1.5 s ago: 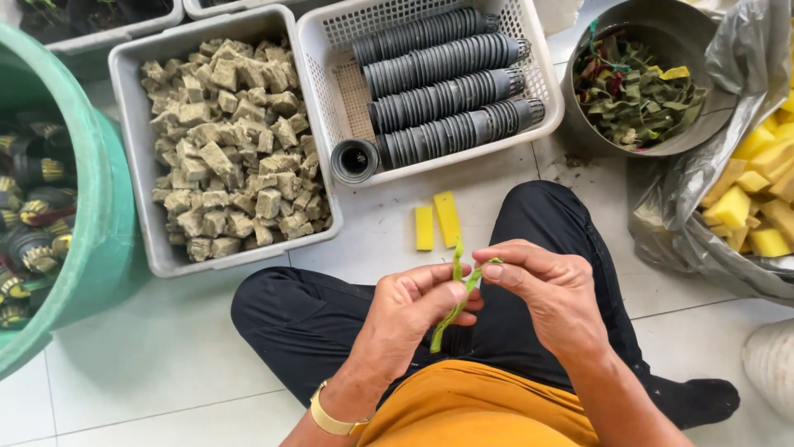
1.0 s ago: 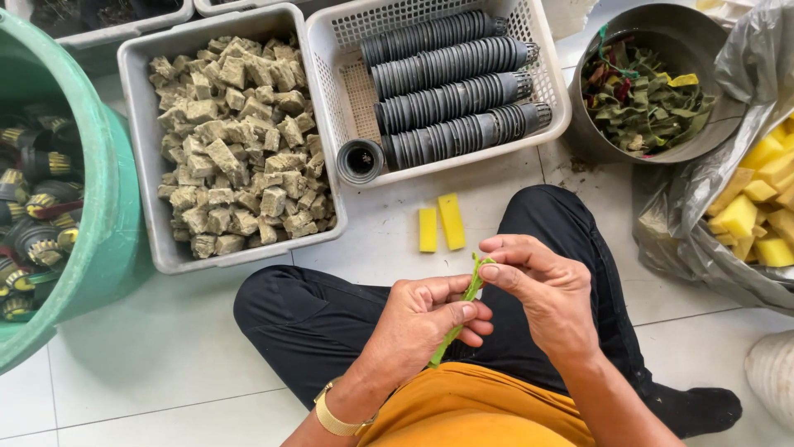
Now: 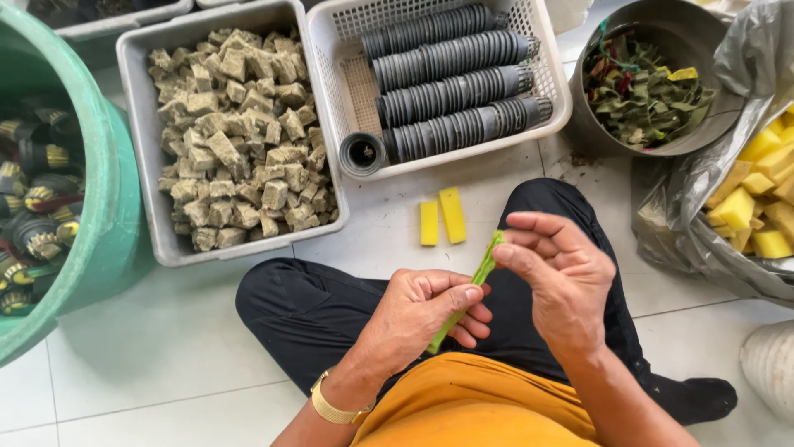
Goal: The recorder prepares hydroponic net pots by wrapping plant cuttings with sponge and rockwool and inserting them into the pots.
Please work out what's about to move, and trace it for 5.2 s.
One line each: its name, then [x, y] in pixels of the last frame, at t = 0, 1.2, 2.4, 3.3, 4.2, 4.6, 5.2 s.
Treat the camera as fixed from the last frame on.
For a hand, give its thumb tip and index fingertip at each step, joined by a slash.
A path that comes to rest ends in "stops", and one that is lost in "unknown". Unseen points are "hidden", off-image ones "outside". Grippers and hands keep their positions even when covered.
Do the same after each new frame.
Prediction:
green wick strip: [469, 291] [497, 274] [442, 237] [447, 240] [442, 228] [427, 210] [413, 202]
left hand: [474, 291]/[489, 292] [471, 315]/[497, 282] [446, 243]/[455, 227] [432, 220]/[448, 215] [403, 200]/[417, 187] [402, 194]/[399, 176] [376, 180]/[388, 168]
right hand: [506, 249]/[513, 222] [530, 235]/[542, 222] [470, 228]/[471, 189] [468, 232]/[474, 217] [452, 243]/[437, 223] [454, 235]/[441, 215] [458, 251]/[453, 234]

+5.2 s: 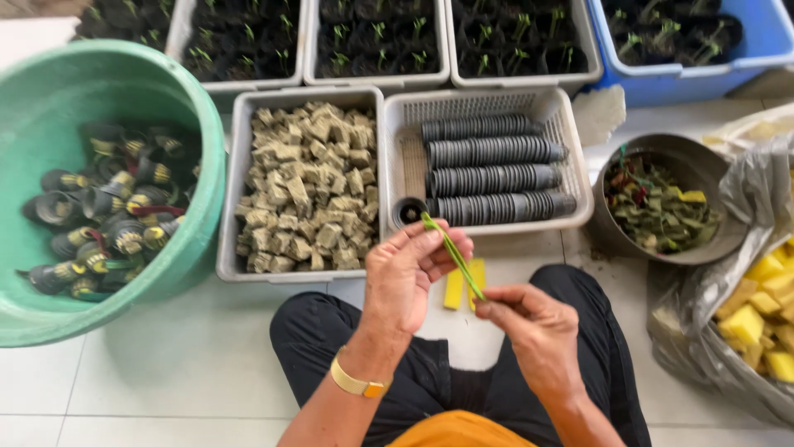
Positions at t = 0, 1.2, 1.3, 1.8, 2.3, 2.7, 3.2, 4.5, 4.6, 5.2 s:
green wick strip: [457, 257] [488, 309] [492, 306] [473, 315] [478, 320] [476, 320] [477, 316] [517, 266] [519, 264] [538, 293]
yellow sponge strip: [453, 288] [453, 288] [453, 288] [453, 288] [453, 288] [453, 288] [453, 288] [453, 288] [453, 288] [453, 270]
left hand: [432, 233]/[443, 225] [491, 298]/[504, 299] [491, 300]/[504, 298] [485, 286]/[496, 296] [484, 282]/[497, 294] [487, 285]/[496, 299] [484, 282]/[498, 297] [497, 301]/[509, 288] [496, 297]/[511, 289] [452, 284]/[437, 285]
right hand: [488, 308]/[485, 292] [516, 271]/[513, 257] [518, 269]/[516, 256] [504, 293]/[504, 277] [502, 295]/[503, 280] [502, 296]/[503, 280] [501, 296]/[496, 275] [542, 251]/[535, 241] [544, 249]/[536, 241] [543, 275]/[538, 268]

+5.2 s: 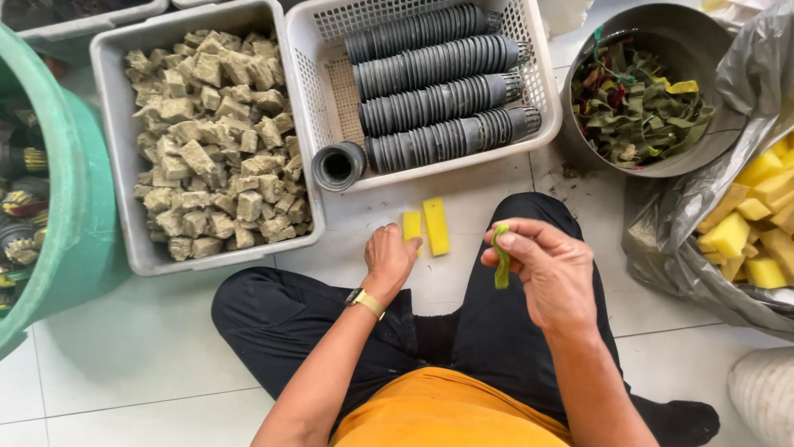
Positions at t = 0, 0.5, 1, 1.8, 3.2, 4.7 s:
green wick strip: [501, 257] [452, 243] [396, 288] [330, 270] [407, 286] [264, 290]
yellow sponge strip: [412, 227] [450, 224] [362, 265] [309, 270] [391, 271] [260, 276]
left hand: [417, 238]/[401, 241] [435, 229]/[434, 215] [365, 283]/[362, 239] [329, 268]/[316, 245] [393, 267]/[395, 241] [257, 274]/[264, 261]
right hand: [506, 235]/[501, 226] [459, 245]/[454, 230] [402, 272]/[403, 247] [432, 207]/[416, 213] [596, 224]/[630, 191] [250, 229]/[230, 228]

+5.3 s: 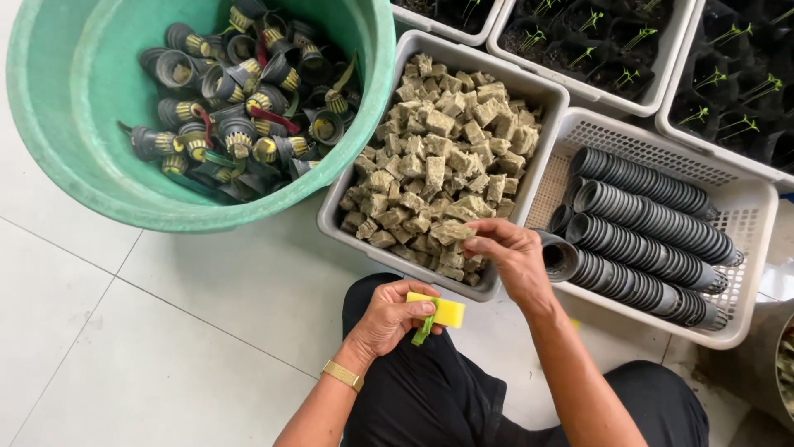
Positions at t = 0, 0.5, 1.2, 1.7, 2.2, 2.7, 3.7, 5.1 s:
green wick strip: [426, 323] [480, 291] [626, 417] [616, 412] [605, 406] hidden hidden hidden
yellow sponge strip: [435, 309] [480, 285] [631, 395] [625, 399] [611, 395] [611, 393] [642, 417] [600, 420]
rockwool cube: [452, 231] [520, 295] [594, 387] [624, 399] [606, 392] [607, 396] [625, 440] [607, 394]
left hand: [428, 306]/[437, 297] [477, 293]/[477, 266] [609, 415]/[627, 403] [611, 423]/[615, 396] [595, 417]/[603, 392] [598, 415]/[605, 387] outside/[613, 401] [599, 445]/[603, 376]
right hand: [471, 242]/[466, 229] [542, 297]/[528, 277] [618, 398]/[600, 375] [632, 427]/[664, 428] [602, 416]/[635, 419] [606, 421]/[639, 428] outside/[704, 379] [621, 412]/[623, 384]

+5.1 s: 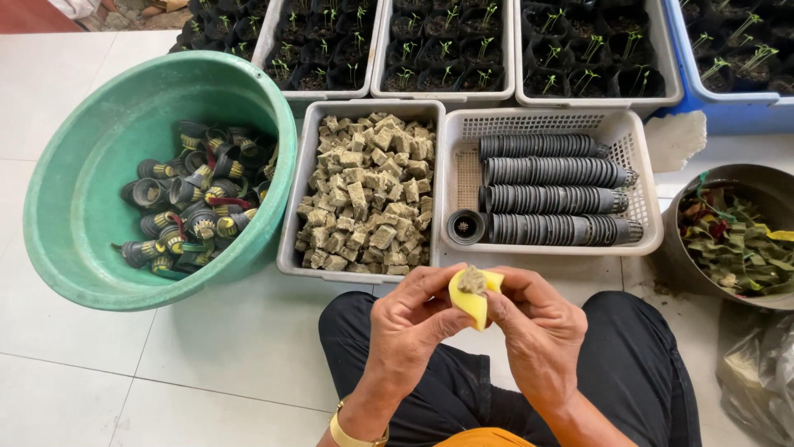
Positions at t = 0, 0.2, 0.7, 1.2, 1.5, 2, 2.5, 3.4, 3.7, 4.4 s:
green wick strip: hidden [465, 332] [473, 331] [494, 346] [476, 321] [469, 339] [451, 320] [465, 330] [483, 333] [530, 339]
yellow sponge strip: [473, 302] [469, 301] [472, 304] [474, 307] [457, 290] [468, 308] [469, 297] [482, 313] [483, 318] [491, 335]
rockwool cube: [471, 281] [469, 283] [466, 285] [477, 287] [455, 274] [482, 287] [474, 281] [486, 301] [474, 309] hidden
left hand: [465, 314]/[460, 266] [469, 314]/[464, 275] [463, 314]/[463, 274] [482, 326]/[482, 284] [461, 308]/[461, 266] [457, 319]/[482, 283] [482, 308]/[474, 273] [490, 328]/[480, 279] [487, 353]/[481, 275] [492, 355]/[495, 321]
right hand: [490, 293]/[490, 273] [485, 296]/[485, 283] [503, 311]/[493, 285] [491, 306]/[490, 299] [488, 311]/[478, 291] [490, 304]/[493, 296] [486, 319]/[485, 303] [497, 323]/[486, 302] [500, 330]/[492, 304] [512, 352]/[509, 320]

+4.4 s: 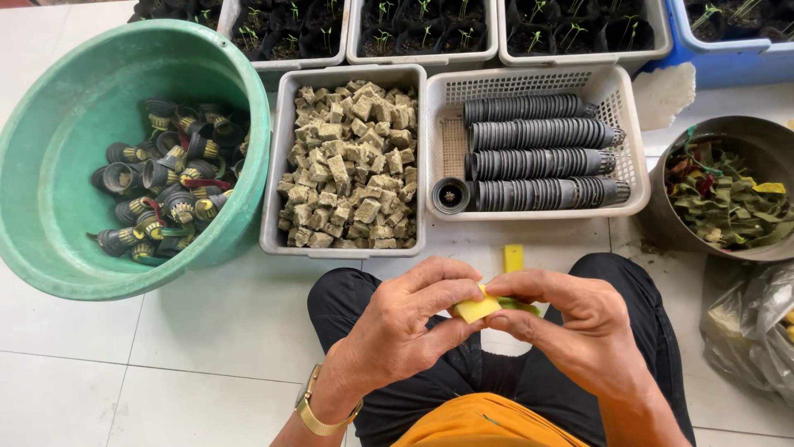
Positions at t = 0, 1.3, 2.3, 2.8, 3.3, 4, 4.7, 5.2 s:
green wick strip: [516, 307] hidden hidden [494, 239] hidden hidden [481, 269] [478, 281]
yellow sponge strip: [476, 305] [474, 309] [547, 222] [519, 238] [484, 263] [486, 275] [535, 240] [540, 242]
rockwool cube: hidden hidden [550, 211] [529, 228] [487, 257] [489, 266] [539, 232] [543, 234]
black plastic net pot: [450, 195] [450, 195] [464, 176] [491, 246] [489, 274] [488, 271] [514, 259] [515, 260]
left hand: [478, 325]/[480, 291] [478, 331]/[482, 318] [466, 203]/[457, 156] [500, 279]/[484, 187] [501, 304]/[474, 206] [493, 304]/[479, 205] [475, 282]/[471, 270] [484, 298]/[470, 252]
right hand: [499, 321]/[495, 289] [488, 313]/[480, 290] [560, 236]/[562, 217] [536, 255]/[538, 222] [496, 276]/[493, 250] [498, 287]/[496, 260] [542, 257]/[524, 246] [544, 258]/[526, 250]

